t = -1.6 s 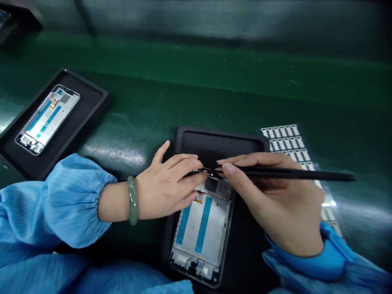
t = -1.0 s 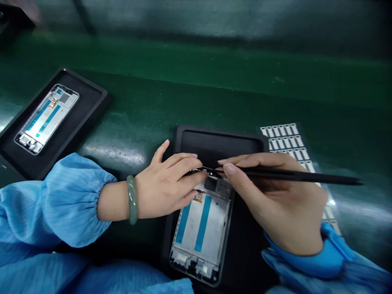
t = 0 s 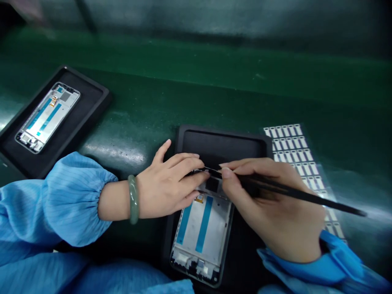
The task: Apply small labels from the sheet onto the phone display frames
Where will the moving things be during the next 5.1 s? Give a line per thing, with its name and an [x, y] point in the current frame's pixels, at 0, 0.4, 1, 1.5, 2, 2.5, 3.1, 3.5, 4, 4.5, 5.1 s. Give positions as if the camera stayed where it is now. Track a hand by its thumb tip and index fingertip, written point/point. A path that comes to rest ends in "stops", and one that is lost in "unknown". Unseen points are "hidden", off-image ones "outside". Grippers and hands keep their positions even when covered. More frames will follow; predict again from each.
black tweezers: [285, 190] [290, 182] [287, 178] [286, 174] [287, 175] [284, 176] [286, 176] [284, 175] [309, 181] [304, 186] [294, 204]
left hand: [198, 186]/[208, 175] [198, 185]/[208, 175] [197, 186]/[207, 175] [197, 186]/[207, 176] [197, 186]/[207, 175] [198, 187]/[208, 175] [197, 187]/[207, 176] [198, 186]/[208, 176] [198, 186]/[204, 179] [199, 187]/[200, 182] [198, 187]/[198, 183]
right hand: [221, 173]/[229, 171] [226, 168]/[234, 165] [224, 168]/[233, 163] [224, 166]/[234, 162] [225, 165]/[235, 162] [221, 168]/[231, 163] [224, 166]/[233, 163] [222, 166]/[232, 164] [232, 168]/[244, 164] [229, 172]/[240, 170] [219, 178]/[231, 177]

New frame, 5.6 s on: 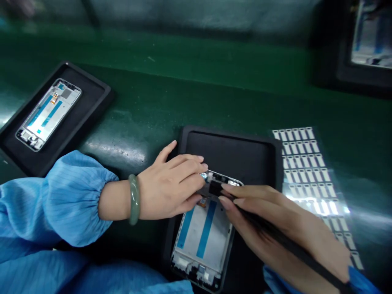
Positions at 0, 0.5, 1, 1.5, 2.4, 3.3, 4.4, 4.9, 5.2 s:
black tweezers: [283, 240] [249, 258] [260, 249] [261, 250] [290, 228] [296, 229] [295, 213] [294, 227] [293, 222]
left hand: [201, 190]/[203, 184] [202, 190]/[204, 184] [201, 190]/[205, 184] [202, 190]/[205, 184] [201, 191]/[204, 186] [200, 190]/[211, 178] [200, 190]/[207, 185] [205, 192]/[207, 181] [209, 173]/[212, 169]
right hand: [223, 202]/[227, 203] [226, 215]/[208, 212] [227, 215]/[217, 205] [231, 218]/[221, 209] [232, 202]/[226, 193] [236, 196]/[241, 196] [230, 189]/[238, 189] [229, 193]/[231, 192] [228, 192]/[232, 191]

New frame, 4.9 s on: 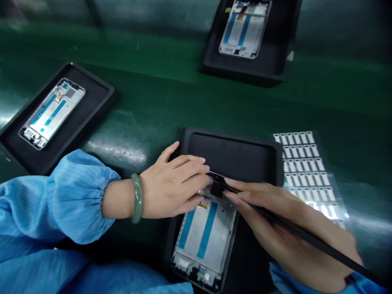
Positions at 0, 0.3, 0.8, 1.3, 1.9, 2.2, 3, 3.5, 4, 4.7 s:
black tweezers: [295, 229] [294, 224] [295, 219] [298, 216] [296, 219] [299, 211] [300, 207] [296, 206] [290, 213] [306, 207]
left hand: [206, 194]/[208, 183] [211, 175]/[213, 170] [210, 168]/[209, 170] [203, 177]/[206, 180] stops
right hand: [230, 195]/[232, 194] [229, 194]/[233, 192] [230, 192]/[240, 190] [230, 192]/[240, 188] [230, 193]/[239, 188] [232, 190]/[242, 186] [229, 188]/[239, 180] [230, 184]/[237, 177] [227, 186]/[233, 181] [235, 186]/[243, 182]

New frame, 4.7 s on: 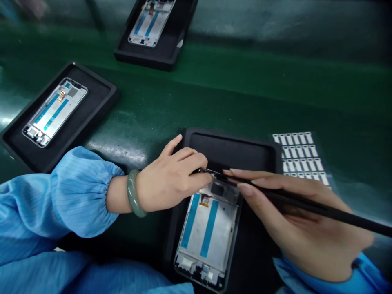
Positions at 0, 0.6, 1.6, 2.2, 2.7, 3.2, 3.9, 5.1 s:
black tweezers: [306, 205] [306, 208] [313, 216] [298, 206] [329, 215] [306, 190] [313, 193] outside
black foam tray with phone frame: [155, 27] [155, 27] [155, 27] [155, 27] [155, 27] [91, 1] [63, 73] [66, 120]
small label with clear film: hidden hidden hidden hidden [214, 180] [224, 171] [223, 171] [245, 205]
left hand: [204, 176]/[205, 179] [204, 176]/[206, 179] [206, 176]/[208, 177] [206, 178]/[208, 176] [207, 179]/[207, 175] [137, 62]/[128, 46] [75, 123]/[74, 119] [249, 209]/[226, 207]
right hand: [236, 185]/[244, 181] [234, 188]/[243, 184] [240, 192]/[240, 189] [232, 186]/[233, 183] [252, 183]/[248, 187] [254, 174]/[254, 170] [253, 174]/[257, 171] [300, 209]/[316, 212]

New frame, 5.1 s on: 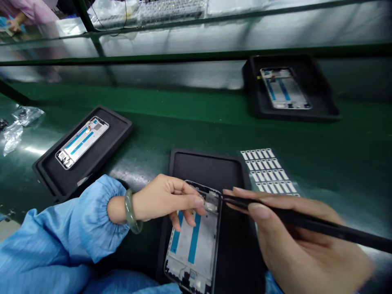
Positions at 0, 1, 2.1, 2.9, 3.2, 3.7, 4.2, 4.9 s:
black tweezers: [309, 223] [264, 193] [252, 195] [259, 194] [256, 194] [254, 194] [252, 195] [246, 202]
small label with clear film: [211, 202] [203, 188] [195, 186] [199, 187] [198, 188] [196, 187] [195, 185] hidden
left hand: [212, 203]/[202, 208] [190, 201]/[188, 195] [188, 201]/[194, 194] [189, 196]/[195, 193] stops
right hand: [242, 199]/[252, 201] [225, 182]/[230, 184] [213, 182]/[218, 190] [219, 182]/[224, 180] [215, 188]/[221, 181] [212, 185]/[215, 183] [209, 184]/[212, 181] [203, 187]/[205, 185]

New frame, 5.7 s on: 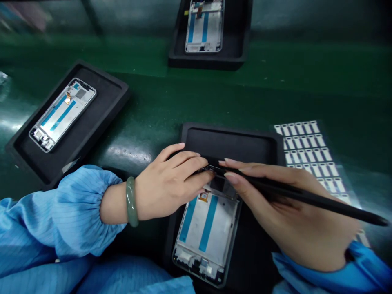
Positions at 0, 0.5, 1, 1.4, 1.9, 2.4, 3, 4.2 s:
black tweezers: [295, 194] [298, 193] [295, 191] [284, 172] [297, 179] [315, 183] [305, 190] [290, 178]
left hand: [204, 182]/[212, 174] [203, 181]/[212, 173] [203, 181]/[213, 173] [202, 184]/[212, 174] [202, 183]/[212, 174] [205, 181]/[211, 171] [211, 163]/[206, 167] [208, 176]/[203, 164]
right hand: [226, 173]/[231, 166] [226, 173]/[230, 167] [223, 172]/[230, 164] [225, 165]/[228, 156] [227, 166]/[233, 159] [236, 168]/[241, 163] [230, 175]/[238, 168] [230, 167]/[232, 160]

